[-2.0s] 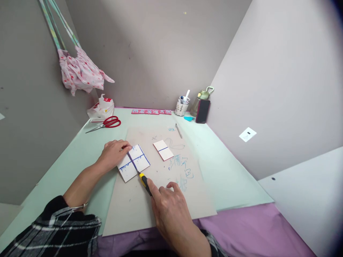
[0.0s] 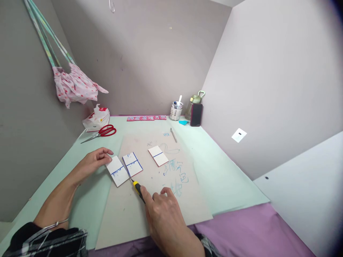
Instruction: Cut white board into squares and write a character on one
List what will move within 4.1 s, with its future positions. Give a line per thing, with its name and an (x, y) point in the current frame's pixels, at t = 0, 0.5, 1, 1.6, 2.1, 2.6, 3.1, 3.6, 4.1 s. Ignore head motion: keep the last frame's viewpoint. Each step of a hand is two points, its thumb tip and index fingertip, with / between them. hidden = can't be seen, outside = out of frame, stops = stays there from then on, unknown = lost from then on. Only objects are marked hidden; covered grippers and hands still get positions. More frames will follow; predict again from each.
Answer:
yellow and black utility knife: (140, 191) (140, 192) (142, 191) (164, 149) (167, 150) stops
white board piece with smudged blue line: (117, 171) (115, 169) (99, 158) (143, 179) (143, 175) stops
white paper tissue: (97, 109) (97, 109) (97, 109) (97, 109) (97, 109) (97, 109) (95, 110) (113, 92) (126, 84)
left hand: (114, 157)/(113, 155) (112, 155)/(111, 152) (92, 146)/(90, 145) (140, 161)/(141, 163) (129, 152)/(133, 149) (127, 153)/(130, 149) (118, 144)/(122, 143) stops
right hand: (153, 207)/(142, 185) (154, 210)/(142, 186) (153, 208)/(142, 186) (168, 146)/(166, 146) (179, 126)/(180, 126) (144, 118)/(142, 118) (93, 103)/(94, 104) (116, 80)/(115, 81) (134, 77)/(133, 73)

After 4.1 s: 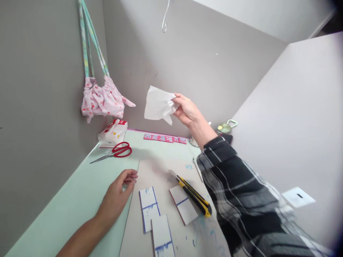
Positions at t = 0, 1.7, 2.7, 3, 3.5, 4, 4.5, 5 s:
white board piece with blue edges: (150, 207) (128, 180) (154, 250) (154, 249) (155, 247) (154, 251) (154, 256) outside
white paper tissue: (160, 105) (180, 233) (180, 218) (189, 210) (177, 230) (163, 254) outside (159, 255)
left hand: (135, 180)/(137, 175) (120, 176)/(133, 169) outside/(148, 215) unknown
right hand: (172, 100)/(173, 96) (171, 217)/(167, 199) (188, 225)/(184, 202) (199, 215)/(190, 202) unknown

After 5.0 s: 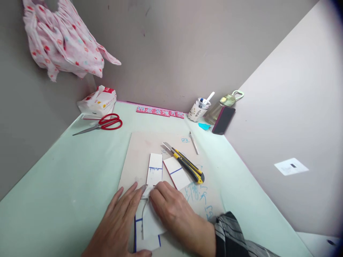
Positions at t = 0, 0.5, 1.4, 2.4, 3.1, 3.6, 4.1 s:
white board piece with blue edges: (145, 223) (145, 223) (144, 217) (143, 211) (145, 216) (145, 216) (147, 228)
white paper tissue: (152, 217) (151, 215) (148, 228) (141, 240) outside hidden hidden
left hand: (145, 234)/(145, 189) (135, 235)/(144, 191) (135, 231)/(142, 191) (128, 232)/(137, 188) (138, 229)/(139, 187) (137, 224)/(139, 185) (138, 204)/(145, 180)
right hand: (156, 203)/(153, 210) (155, 197)/(152, 204) (151, 234)/(151, 236) (145, 250)/(149, 249) outside unknown

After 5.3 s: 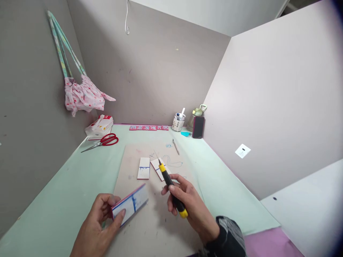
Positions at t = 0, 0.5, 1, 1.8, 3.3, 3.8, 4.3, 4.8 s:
yellow and black utility knife: (171, 187) (154, 214) (147, 217) stops
left hand: (122, 206)/(114, 205) (127, 206)/(124, 205) (127, 206)/(124, 205) (128, 206)/(125, 206) (134, 184)/(132, 177) (133, 185)/(133, 180) stops
right hand: (170, 184)/(167, 180) (162, 229)/(157, 209) (158, 236)/(149, 214) (156, 237)/(145, 215) (156, 239)/(148, 212) (158, 240)/(148, 211) stops

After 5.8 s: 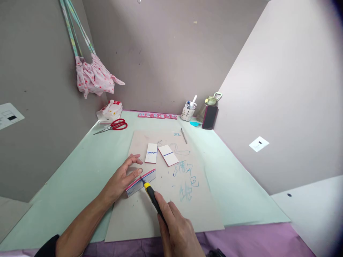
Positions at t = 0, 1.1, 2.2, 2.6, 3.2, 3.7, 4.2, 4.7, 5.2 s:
left hand: (143, 168)/(142, 165) (143, 169)/(143, 165) (145, 167)/(144, 161) (144, 169)/(142, 162) (144, 169)/(142, 161) (145, 169)/(143, 162) (144, 169)/(143, 161) (145, 169)/(143, 159) (145, 169)/(141, 156)

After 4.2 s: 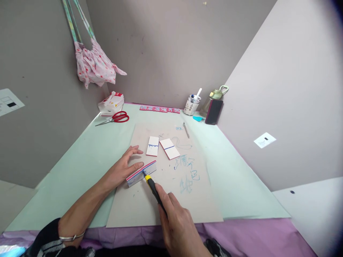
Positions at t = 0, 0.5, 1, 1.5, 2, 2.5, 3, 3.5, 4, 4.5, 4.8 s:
left hand: (145, 161)/(144, 154) (146, 161)/(144, 151) (146, 161)/(143, 149) (145, 161)/(142, 147) (145, 162)/(141, 148) (146, 162)/(142, 148) (146, 162)/(140, 148) (147, 163)/(140, 149) (147, 164)/(141, 149) (145, 162)/(142, 160) (146, 165)/(143, 168)

